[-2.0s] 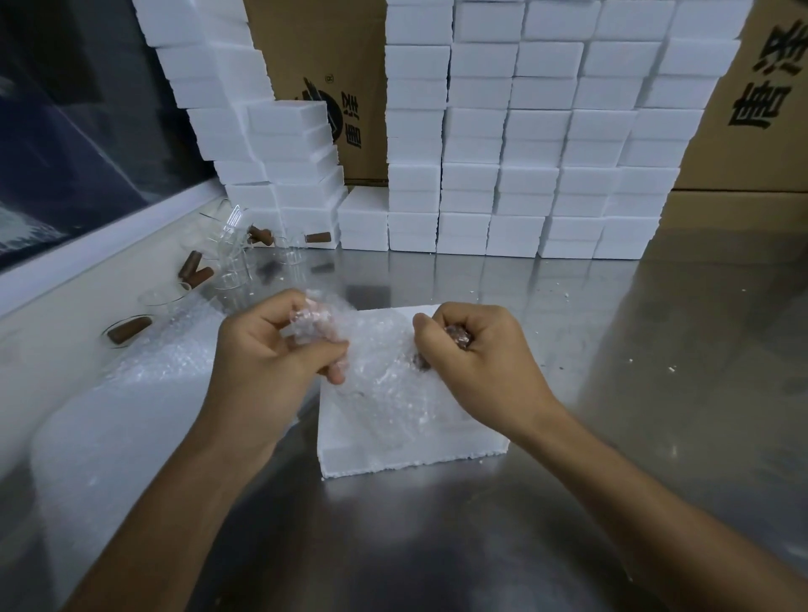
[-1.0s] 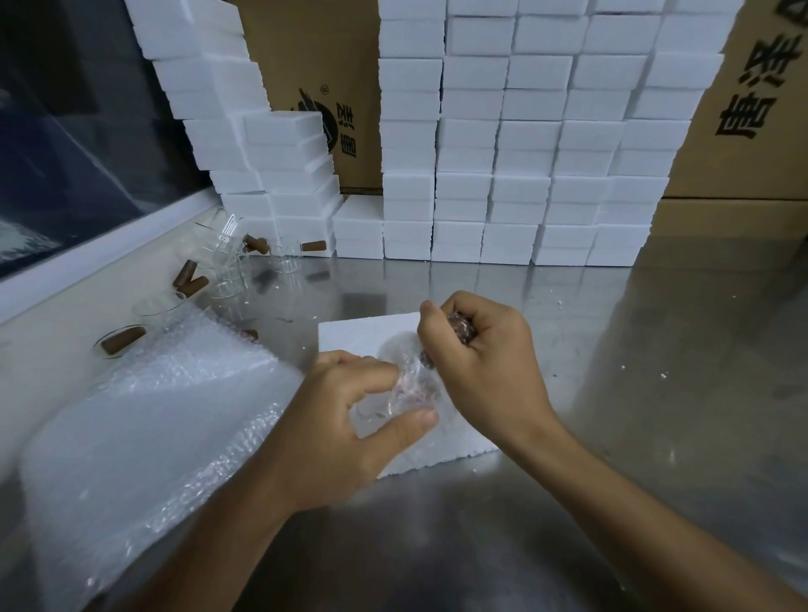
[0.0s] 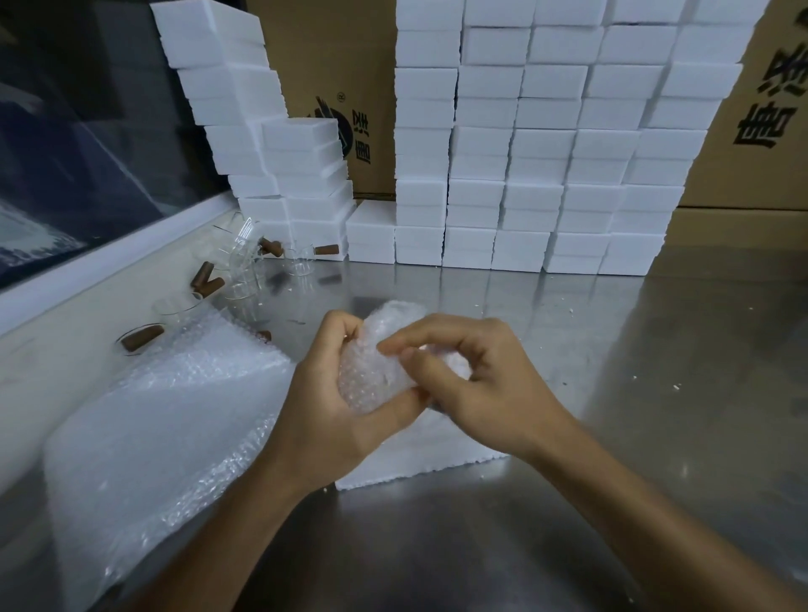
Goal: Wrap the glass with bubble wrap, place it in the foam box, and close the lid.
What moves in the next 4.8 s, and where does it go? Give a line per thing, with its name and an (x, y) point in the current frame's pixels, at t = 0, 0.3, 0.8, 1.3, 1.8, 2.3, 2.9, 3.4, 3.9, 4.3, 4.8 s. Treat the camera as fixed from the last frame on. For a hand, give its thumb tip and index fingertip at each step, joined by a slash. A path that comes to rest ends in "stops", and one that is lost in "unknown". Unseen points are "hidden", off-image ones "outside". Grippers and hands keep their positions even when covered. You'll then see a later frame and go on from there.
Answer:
glass cup with wooden handle: (385, 368) (376, 387) (379, 389) (372, 390) (374, 382) (396, 362) (391, 359) (395, 333) (391, 335) (380, 377) (375, 376)
bubble wrap sheet: (383, 353) (366, 382) (374, 383) (364, 381) (370, 378) (400, 350) (392, 348) (401, 331) (398, 333) (389, 377) (383, 375)
left hand: (429, 394)/(381, 344) (427, 405)/(388, 357) (431, 411)/(388, 349) (420, 413)/(384, 341) (378, 340)/(375, 337) (377, 350)/(403, 330) (378, 350)/(398, 333) (404, 382)/(369, 296) (388, 365)/(352, 293) (398, 420)/(377, 336) (381, 397)/(370, 338)
right hand: (404, 349)/(379, 352) (365, 380)/(394, 415) (363, 392)/(392, 409) (356, 392)/(410, 424) (354, 439)/(365, 342) (400, 379)/(389, 357) (406, 354)/(389, 333) (452, 296)/(439, 313) (445, 312)/(437, 298) (431, 359)/(423, 340) (426, 368)/(421, 357)

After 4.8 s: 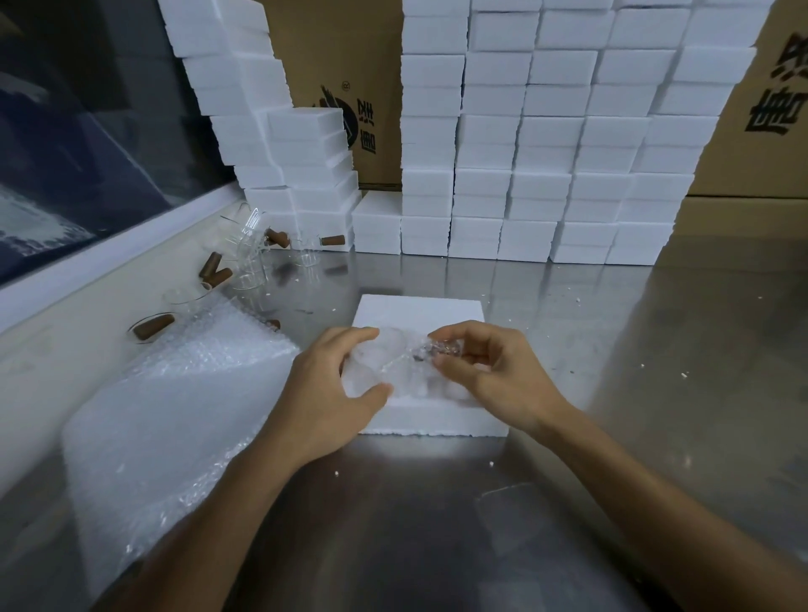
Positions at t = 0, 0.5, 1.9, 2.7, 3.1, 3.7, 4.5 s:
glass cup with wooden handle: (385, 362) (393, 363) (395, 380) hidden hidden hidden hidden
bubble wrap sheet: (393, 361) (401, 364) (399, 382) hidden hidden hidden hidden
white foam box base: (424, 401) (424, 401) (424, 401) (424, 401) (424, 401) (427, 419) (423, 423)
white foam box lid: (419, 314) (419, 314) (432, 336) (429, 351) (428, 352) (425, 358) (418, 360)
left hand: (390, 383)/(379, 326) (399, 380)/(383, 327) (334, 315)/(360, 301) (357, 331)/(350, 312) (362, 339)/(355, 305) (360, 333)/(361, 308) (372, 342)/(361, 325)
right hand: (435, 355)/(430, 344) (449, 363)/(438, 359) (524, 314)/(514, 328) (503, 329)/(516, 347) (498, 337)/(529, 363) (491, 330)/(490, 309) (485, 353)/(483, 328)

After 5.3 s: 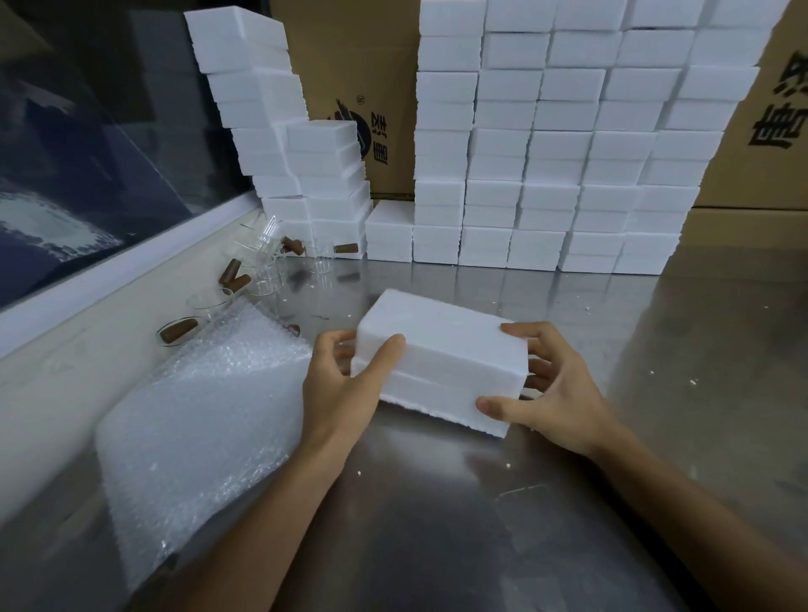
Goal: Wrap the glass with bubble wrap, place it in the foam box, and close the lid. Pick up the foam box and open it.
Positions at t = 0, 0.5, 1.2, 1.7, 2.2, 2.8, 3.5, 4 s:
white foam box base: (436, 397) (370, 376) (394, 401) (436, 366) (371, 221) (370, 221) hidden hidden
white foam box lid: (442, 341) (402, 326) (400, 332) (441, 317) (378, 184) (381, 194) hidden hidden
left hand: (399, 334)/(363, 330) (403, 330)/(375, 342) (391, 326)/(407, 336) (380, 333)/(408, 363) (430, 379)/(426, 390) (429, 384)/(431, 383) unknown
right hand: (479, 410)/(501, 332) (418, 417)/(469, 347) (426, 419)/(434, 327) (455, 389)/(472, 305) (391, 245)/(391, 178) (397, 242)/(385, 189) unknown

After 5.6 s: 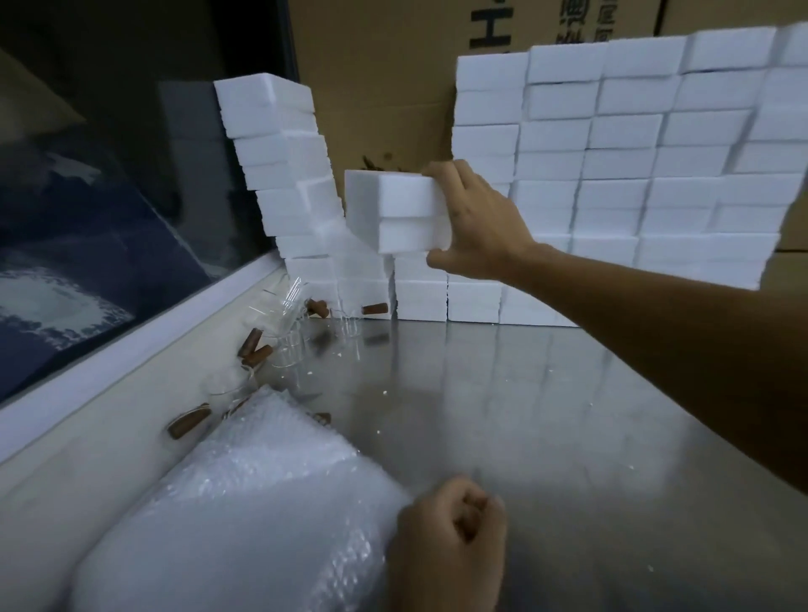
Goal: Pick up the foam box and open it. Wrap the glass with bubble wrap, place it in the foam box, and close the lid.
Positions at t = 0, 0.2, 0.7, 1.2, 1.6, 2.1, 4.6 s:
white foam box base: hidden (450, 304) (524, 460) (527, 521) (548, 514) (575, 596) (575, 596)
white foam box lid: hidden (449, 256) (523, 403) (511, 441) (525, 432) (530, 429) (509, 449)

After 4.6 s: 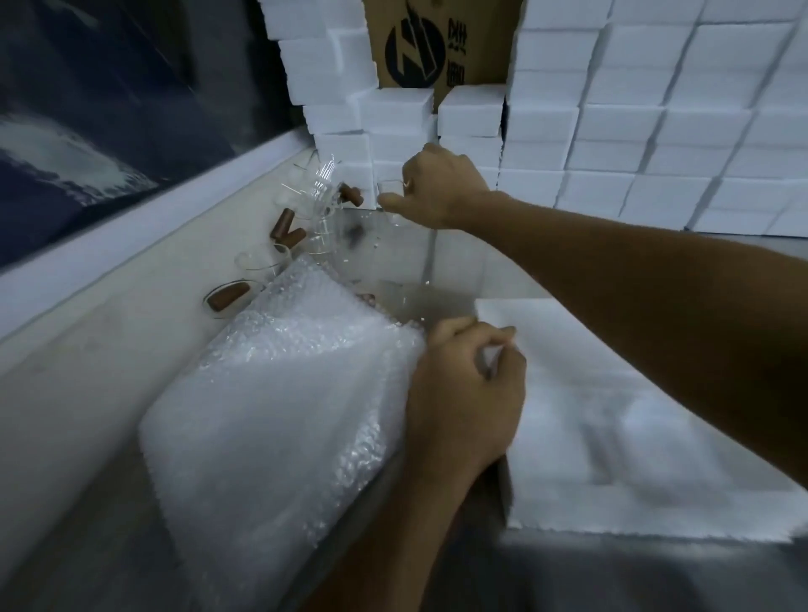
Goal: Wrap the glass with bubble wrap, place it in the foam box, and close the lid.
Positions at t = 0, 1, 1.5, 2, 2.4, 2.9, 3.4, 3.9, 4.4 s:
glass cup with wooden handle: (395, 202) hidden outside outside outside outside outside hidden hidden
bubble wrap sheet: (284, 404) (284, 404) (284, 404) (284, 404) (292, 390) (292, 379) (304, 376) (380, 339) (383, 344)
left hand: (498, 339)/(508, 323) (702, 490)/(745, 340) (652, 452)/(683, 313) (637, 429)/(601, 314) (425, 360)/(395, 378) (373, 338)/(347, 327) (338, 323)/(327, 331) (415, 286)/(433, 266) (405, 313)/(455, 250)
right hand: (385, 195)/(419, 198) outside/(724, 380) (695, 484)/(692, 381) (714, 418)/(790, 289) (699, 421)/(765, 290) (705, 421)/(773, 286) (697, 420)/(769, 290) (707, 428)/(803, 260) (763, 396)/(807, 262)

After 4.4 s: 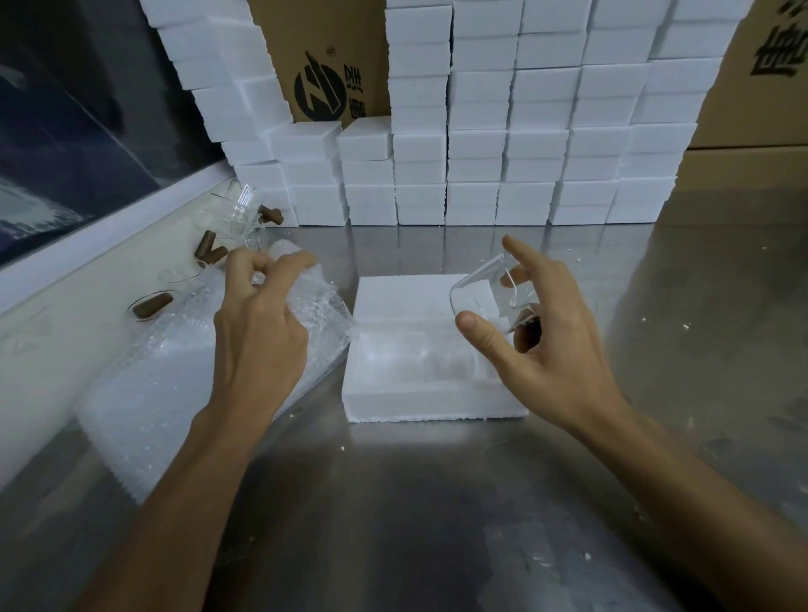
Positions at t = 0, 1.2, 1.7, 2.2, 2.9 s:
glass cup with wooden handle: (491, 297) (451, 230) (367, 245) (400, 258) (407, 261)
bubble wrap sheet: (265, 322) (257, 295) (289, 237) (337, 251) (357, 235)
left hand: (278, 296)/(305, 247) (232, 269)/(251, 228) (348, 309)/(336, 221) (359, 324)/(358, 205) (361, 337)/(386, 215)
right hand: (469, 315)/(508, 234) (443, 208)/(445, 207) (386, 185)/(341, 220) (386, 220)/(384, 236) (374, 244)/(378, 220)

